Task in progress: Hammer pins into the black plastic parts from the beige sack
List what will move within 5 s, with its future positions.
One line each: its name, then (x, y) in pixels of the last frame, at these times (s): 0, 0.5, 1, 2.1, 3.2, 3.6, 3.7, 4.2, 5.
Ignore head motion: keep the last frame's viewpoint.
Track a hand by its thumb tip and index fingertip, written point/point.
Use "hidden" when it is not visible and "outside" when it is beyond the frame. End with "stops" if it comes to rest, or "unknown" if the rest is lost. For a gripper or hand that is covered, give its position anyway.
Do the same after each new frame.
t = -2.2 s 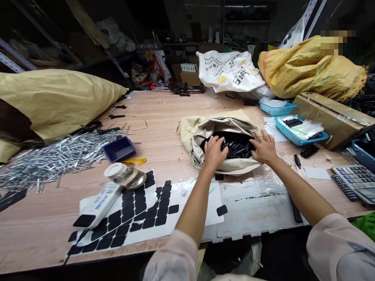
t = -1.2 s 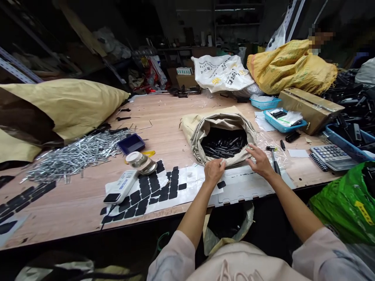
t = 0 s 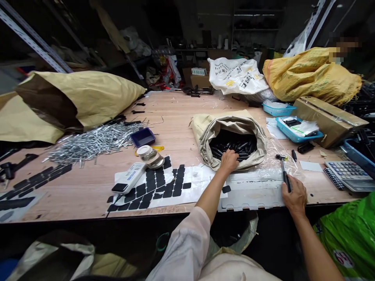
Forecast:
small hammer with yellow tip: (284, 171) (286, 169) (266, 198) (245, 198) (269, 178) (269, 175) stops
black plastic part: (233, 156) (238, 177) (240, 179) (235, 180) (254, 201) hidden hidden hidden hidden
left hand: (236, 160)/(239, 159) (240, 180)/(241, 175) (241, 182)/(241, 179) (240, 185)/(240, 181) (252, 208)/(251, 197) (236, 235)/(236, 224) (242, 231)/(242, 223) (223, 156)/(228, 154) (238, 134)/(237, 135)
right hand: (284, 183)/(286, 175) (286, 176)/(288, 175) (264, 203)/(263, 198) (252, 203)/(249, 196) (264, 177)/(263, 177) stops

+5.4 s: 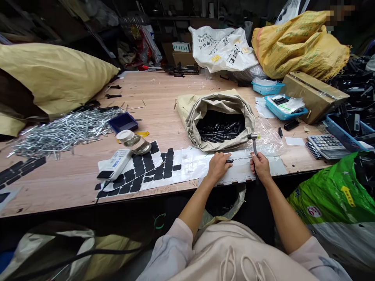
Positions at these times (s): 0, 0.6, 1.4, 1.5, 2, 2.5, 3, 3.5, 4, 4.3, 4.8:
small hammer with yellow tip: (255, 148) (241, 164) (237, 164) (242, 154) (250, 149) stops
black plastic part: (228, 161) (225, 162) (225, 163) (225, 162) (231, 185) hidden hidden hidden hidden hidden hidden
left hand: (230, 163)/(231, 154) (224, 164)/(224, 161) (224, 165)/(225, 161) (224, 164)/(224, 162) (228, 188)/(227, 185) (217, 145)/(214, 140) (205, 138)/(201, 137) (204, 138)/(202, 138) (209, 141)/(212, 139) (210, 139)/(212, 139) (225, 161)/(225, 158)
right hand: (251, 153)/(250, 155) (244, 172)/(241, 168) (240, 171)/(238, 168) (243, 162)/(241, 162) (247, 155)/(247, 156) stops

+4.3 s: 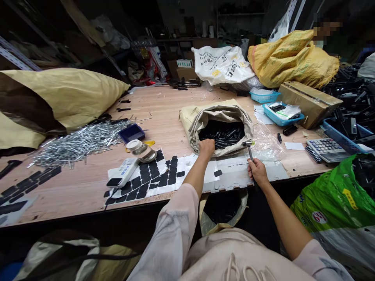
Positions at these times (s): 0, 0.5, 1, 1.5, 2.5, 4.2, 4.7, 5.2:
small hammer with yellow tip: (250, 154) (250, 154) (243, 165) (240, 168) (249, 155) (245, 168) (243, 173) (246, 158)
left hand: (211, 146)/(213, 146) (227, 167)/(227, 163) (226, 167)/(227, 163) (226, 167)/(228, 163) (230, 205)/(230, 200) (231, 170)/(231, 168) stops
right hand: (247, 160)/(248, 163) (247, 160)/(248, 162) (245, 172)/(243, 172) (242, 176)/(239, 173) (248, 160)/(247, 160) (247, 174)/(245, 174) (246, 180)/(243, 178) (248, 165)/(247, 167)

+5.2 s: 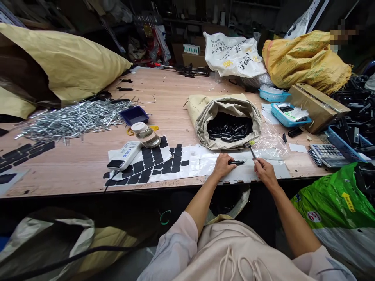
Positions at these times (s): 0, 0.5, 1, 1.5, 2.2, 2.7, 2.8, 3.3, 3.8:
small hammer with yellow tip: (253, 155) (262, 149) (262, 149) (263, 149) (248, 164) (242, 167) (244, 165) (262, 150) (260, 150)
black plastic part: (236, 162) (240, 188) hidden hidden hidden hidden hidden hidden hidden
black plastic part: hidden hidden (228, 137) (231, 152) (233, 162) (231, 161) (232, 163) (233, 164) (232, 185)
left hand: (236, 166)/(235, 163) (238, 190)/(237, 185) (228, 140)/(231, 138) (233, 153)/(233, 151) (234, 164)/(234, 161) (234, 165)/(234, 161) (234, 165)/(234, 161) (234, 167)/(233, 164) (234, 184)/(233, 177)
right hand: (254, 161)/(252, 163) (261, 154)/(259, 156) (261, 153)/(258, 156) (261, 153)/(259, 155) (252, 172)/(247, 170) (247, 173)/(244, 174) (248, 169)/(246, 173) (260, 153)/(258, 156) (260, 153)/(257, 156)

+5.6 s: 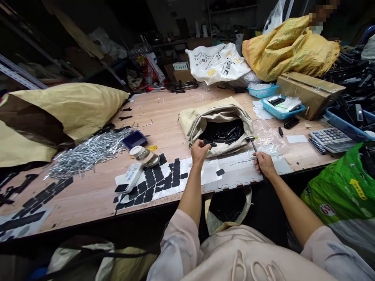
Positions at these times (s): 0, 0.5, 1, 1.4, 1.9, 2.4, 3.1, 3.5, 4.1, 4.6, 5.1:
small hammer with yellow tip: (255, 148) (254, 147) (242, 164) (236, 165) (254, 147) stops
black plastic part: (209, 144) (226, 162) (228, 163) (226, 162) (227, 163) (229, 189) hidden hidden hidden hidden hidden
black plastic part: hidden hidden hidden hidden hidden hidden hidden hidden hidden (217, 144) (230, 165)
left hand: (210, 145)/(208, 145) (229, 166)/(228, 162) (229, 165)/(229, 162) (230, 166)/(229, 162) (229, 165)/(228, 163) (231, 187)/(230, 178) (211, 143)/(207, 145) (208, 143)/(204, 138) (219, 141)/(213, 142) (220, 147)/(218, 142) (230, 168)/(229, 163)
right hand: (254, 153)/(253, 155) (255, 152)/(253, 155) (246, 172)/(244, 172) (241, 171)/(240, 174) (253, 152)/(252, 155) (251, 154)/(251, 156) (250, 154)/(251, 156) (250, 154)/(251, 157) (250, 153)/(251, 157) (250, 154)/(251, 157) (252, 155)/(251, 158)

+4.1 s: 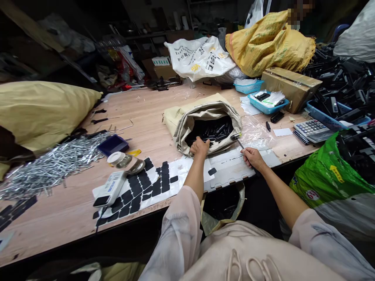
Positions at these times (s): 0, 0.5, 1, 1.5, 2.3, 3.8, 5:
small hammer with yellow tip: (241, 146) (242, 146) (242, 146) (234, 165) (242, 147) (240, 149) (232, 163)
black plastic part: hidden (206, 144) (221, 163) (220, 164) (223, 164) hidden hidden
black plastic part: hidden hidden hidden hidden hidden (219, 150) (222, 162)
left hand: (209, 140)/(202, 142) (210, 146)/(207, 141) (222, 166)/(221, 162) (222, 166)/(221, 163) (224, 169)/(222, 166) (219, 152)/(219, 149) (224, 164)/(222, 162)
right hand: (241, 150)/(242, 153) (241, 150)/(241, 153) (243, 152)/(242, 155) (240, 170)/(237, 169) (242, 151)/(241, 155) (242, 152)/(240, 155) (237, 169)/(234, 169)

